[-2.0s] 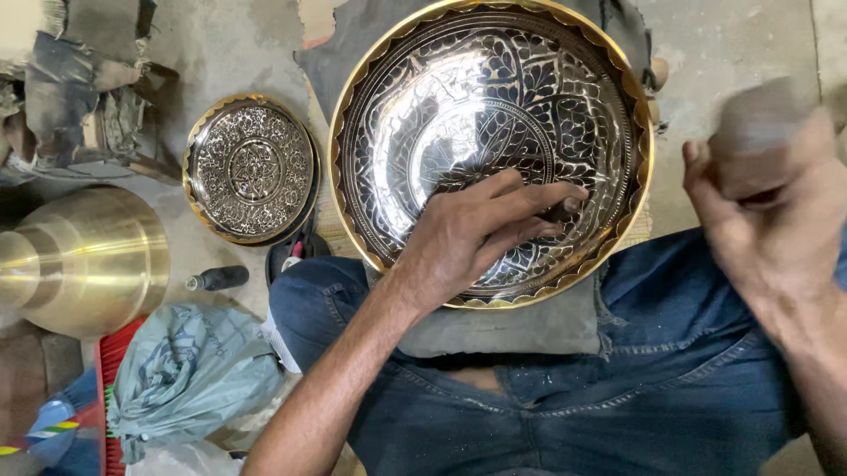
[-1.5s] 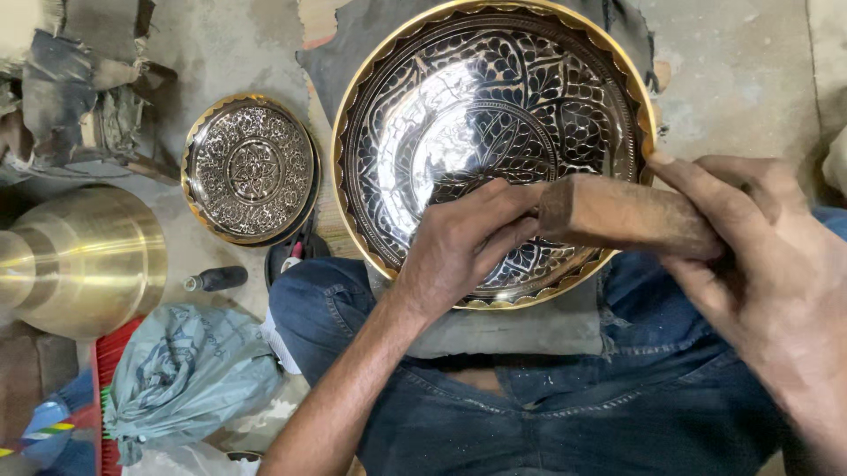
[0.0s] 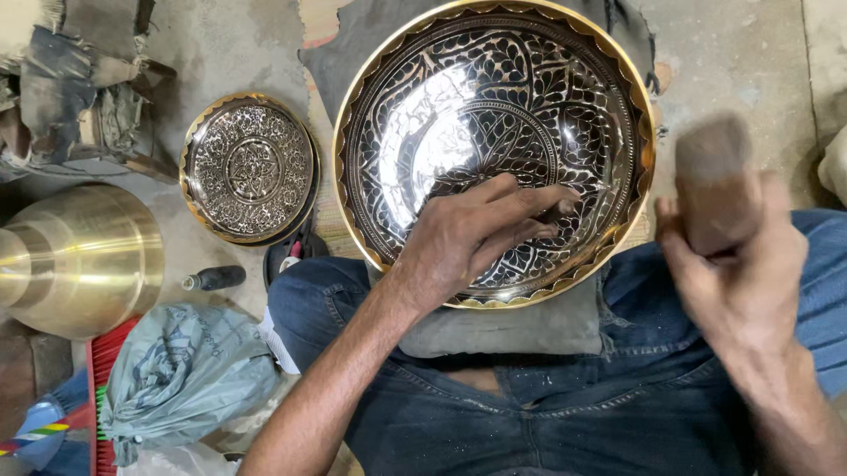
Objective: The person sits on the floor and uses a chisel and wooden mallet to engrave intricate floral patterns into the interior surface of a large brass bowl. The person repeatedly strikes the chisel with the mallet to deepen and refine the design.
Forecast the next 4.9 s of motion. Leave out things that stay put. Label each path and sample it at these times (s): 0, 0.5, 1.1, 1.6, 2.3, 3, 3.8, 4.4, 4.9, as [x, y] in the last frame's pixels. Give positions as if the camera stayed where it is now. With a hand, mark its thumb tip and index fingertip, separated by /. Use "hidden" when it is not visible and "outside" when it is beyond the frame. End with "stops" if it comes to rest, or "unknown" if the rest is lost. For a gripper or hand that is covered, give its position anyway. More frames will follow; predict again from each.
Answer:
large engraved brass bowl: [494, 155] [494, 155] [494, 155] [502, 180] [515, 179] [506, 151] [513, 152] stops
wooden block mallet: [717, 185] [624, 215] [713, 202] [719, 123] [766, 137] [702, 107] [703, 113] [709, 55] [708, 100]
small metal chisel: [560, 210] [563, 217] [568, 227] [440, 256] [461, 237] [458, 199] [373, 244] [367, 261] [364, 262]
left hand: [539, 238]/[559, 198] [537, 242]/[560, 202] [540, 248]/[571, 206] [461, 247]/[447, 215] [484, 245]/[469, 212] [482, 213]/[465, 183] [390, 238]/[366, 217] [385, 259]/[372, 242] [383, 260]/[368, 244]
right hand: [668, 209]/[722, 179] [683, 221]/[696, 200] [677, 223]/[704, 188] [653, 189]/[674, 155] [661, 195]/[683, 174] [637, 166]/[667, 139] [646, 168]/[678, 140] [655, 125]/[687, 98] [652, 159]/[683, 113]

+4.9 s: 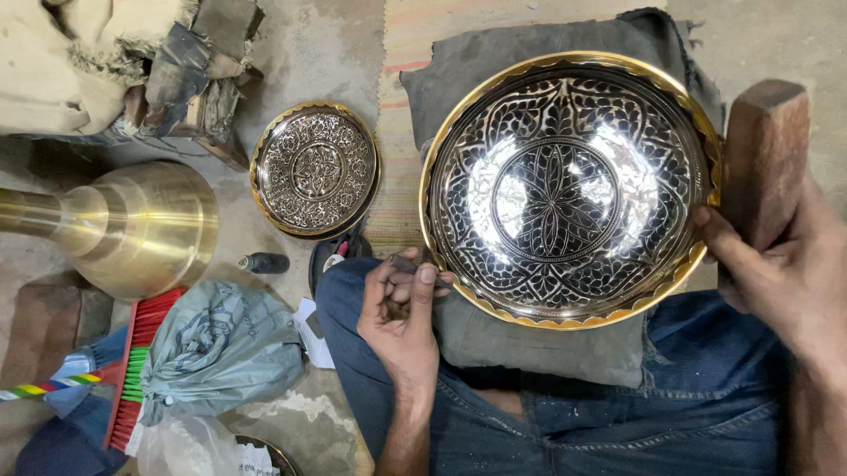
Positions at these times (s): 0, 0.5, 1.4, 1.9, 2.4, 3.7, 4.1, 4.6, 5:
large engraved brass bowl: [570, 190] [569, 187] [564, 191] [556, 192] [570, 189] [556, 185] [557, 186] [532, 188] [530, 192]
wooden block mallet: [762, 169] [747, 235] [732, 263] [734, 212] [797, 214] [687, 258] [686, 227] [653, 228] [652, 237]
small metal chisel: [408, 270] [516, 270] [531, 267] [390, 243] [495, 283] [582, 256] [575, 260] [392, 243] [391, 245]
left hand: [426, 271]/[413, 253] [546, 277]/[535, 248] [557, 281]/[548, 252] [413, 244]/[395, 226] [522, 275]/[513, 253] [586, 286]/[583, 249] [582, 284]/[579, 251] [410, 221]/[403, 209] [413, 226]/[415, 222]
right hand: [700, 216]/[735, 178] [675, 266]/[698, 257] [664, 288]/[679, 281] [682, 258]/[713, 218] [717, 248]/[761, 223] [717, 314]/[729, 258] [657, 279]/[701, 237] [620, 275]/[662, 251] [627, 287]/[659, 255]

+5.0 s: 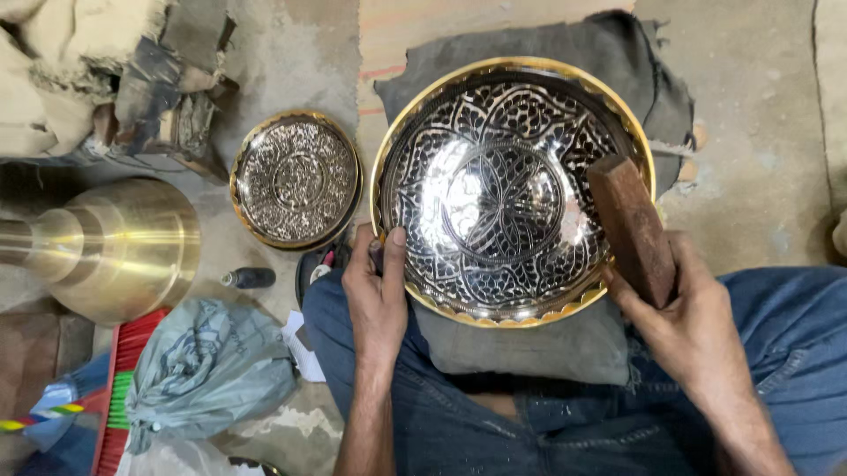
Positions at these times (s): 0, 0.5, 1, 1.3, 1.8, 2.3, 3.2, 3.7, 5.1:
large engraved brass bowl: [512, 192] [511, 194] [520, 194] [516, 195] [521, 193] [520, 184] [532, 183] [532, 184] [525, 174]
wooden block mallet: [633, 230] [683, 183] [604, 90] [618, 91] [733, 127] [658, 210] [701, 177] [696, 193] [688, 261]
small metal chisel: [377, 253] [337, 218] [316, 204] [303, 195] [281, 179] [490, 252] [547, 253] [588, 252] [585, 242]
dark grey cloth: [523, 42] [523, 42] [554, 36] [516, 24] [550, 344] stops
left hand: [397, 232]/[399, 228] [359, 198]/[361, 190] [491, 80]/[495, 79] [452, 114]/[462, 113] [301, 158]/[305, 167] [504, 261]/[496, 229] [562, 280]/[558, 239] [593, 278]/[591, 237] [584, 270]/[588, 230]
right hand: [611, 281]/[640, 248] [641, 227]/[696, 182] [626, 158]/[643, 104] [641, 162]/[656, 102] [691, 185]/[740, 146] [635, 262]/[683, 205] [669, 235]/[704, 187] [678, 238]/[727, 180] [735, 318]/[739, 253]

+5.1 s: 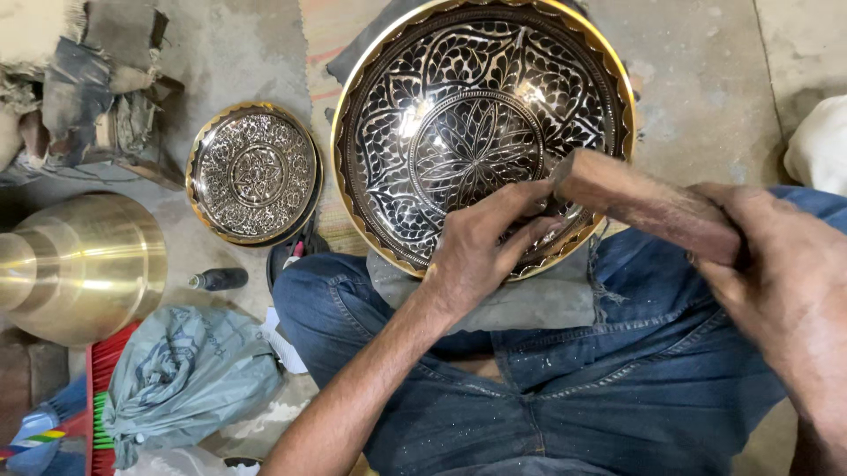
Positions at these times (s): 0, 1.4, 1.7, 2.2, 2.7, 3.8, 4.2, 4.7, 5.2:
wooden block mallet: [648, 206] [641, 205] [653, 198] [696, 174] [671, 192] [631, 219] [689, 181] [625, 222] [634, 212]
left hand: [551, 229]/[550, 189] [543, 229]/[541, 187] [545, 231]/[545, 189] [544, 231]/[541, 189] [543, 232]/[544, 191] [540, 236]/[540, 189] stops
right hand: [697, 255]/[695, 191] [704, 248]/[699, 202] [699, 238]/[702, 191] [690, 237]/[722, 190] [698, 252]/[727, 201] [681, 269]/[678, 213] [686, 263]/[726, 220] [681, 269]/[689, 228] [671, 259]/[678, 201]

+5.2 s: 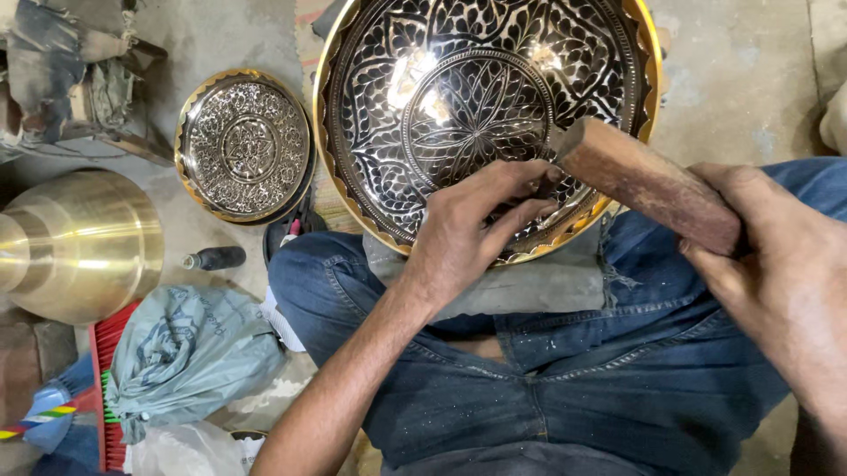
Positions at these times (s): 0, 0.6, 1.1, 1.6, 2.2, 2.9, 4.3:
wooden block mallet: [648, 185] [683, 167] [665, 177] [613, 183] [684, 151] [609, 199] [632, 200]
small metal chisel: [548, 178] [553, 175] [553, 174] [555, 178] [557, 182] hidden [528, 177]
left hand: [541, 212]/[546, 169] [548, 210]/[550, 166] [543, 210]/[548, 167] [539, 213]/[543, 185] [539, 209]/[549, 170] [538, 212]/[551, 181] [521, 208]/[523, 163]
right hand: [686, 236]/[697, 173] [710, 225]/[718, 178] [692, 235]/[705, 190] [670, 230]/[673, 182] [654, 225]/[690, 186] [662, 251]/[677, 210] [661, 248]/[681, 195]

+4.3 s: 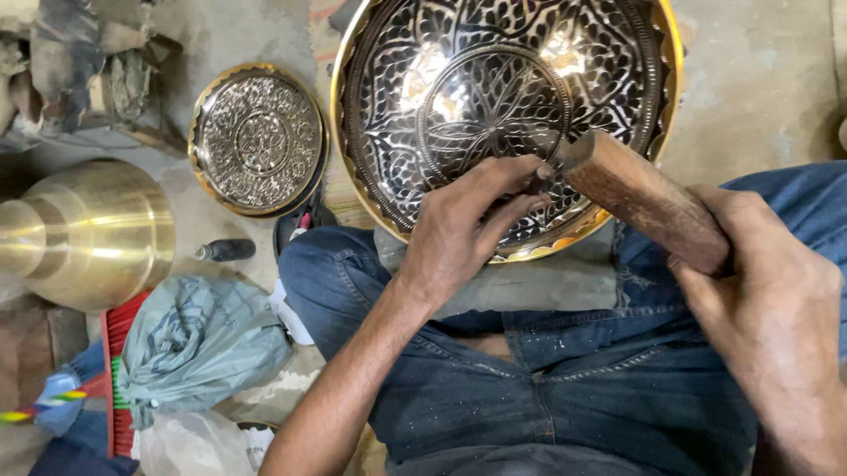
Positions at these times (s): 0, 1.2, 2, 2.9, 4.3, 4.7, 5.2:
wooden block mallet: [646, 201] [735, 141] [657, 170] [641, 178] [672, 163] [693, 150] [628, 198]
small metal chisel: [540, 176] [564, 174] [564, 176] [547, 179] [552, 178] [555, 178] [539, 191]
left hand: [532, 207]/[536, 162] [549, 201]/[558, 159] [551, 205]/[560, 157] [543, 209]/[549, 160] [550, 209]/[551, 163] [549, 212]/[551, 172] [541, 211]/[545, 170]
right hand: [674, 251]/[697, 197] [696, 213]/[732, 170] [692, 202]/[713, 171] [686, 210]/[704, 173] [698, 230]/[716, 184] [668, 209]/[722, 188] [683, 255]/[699, 216]

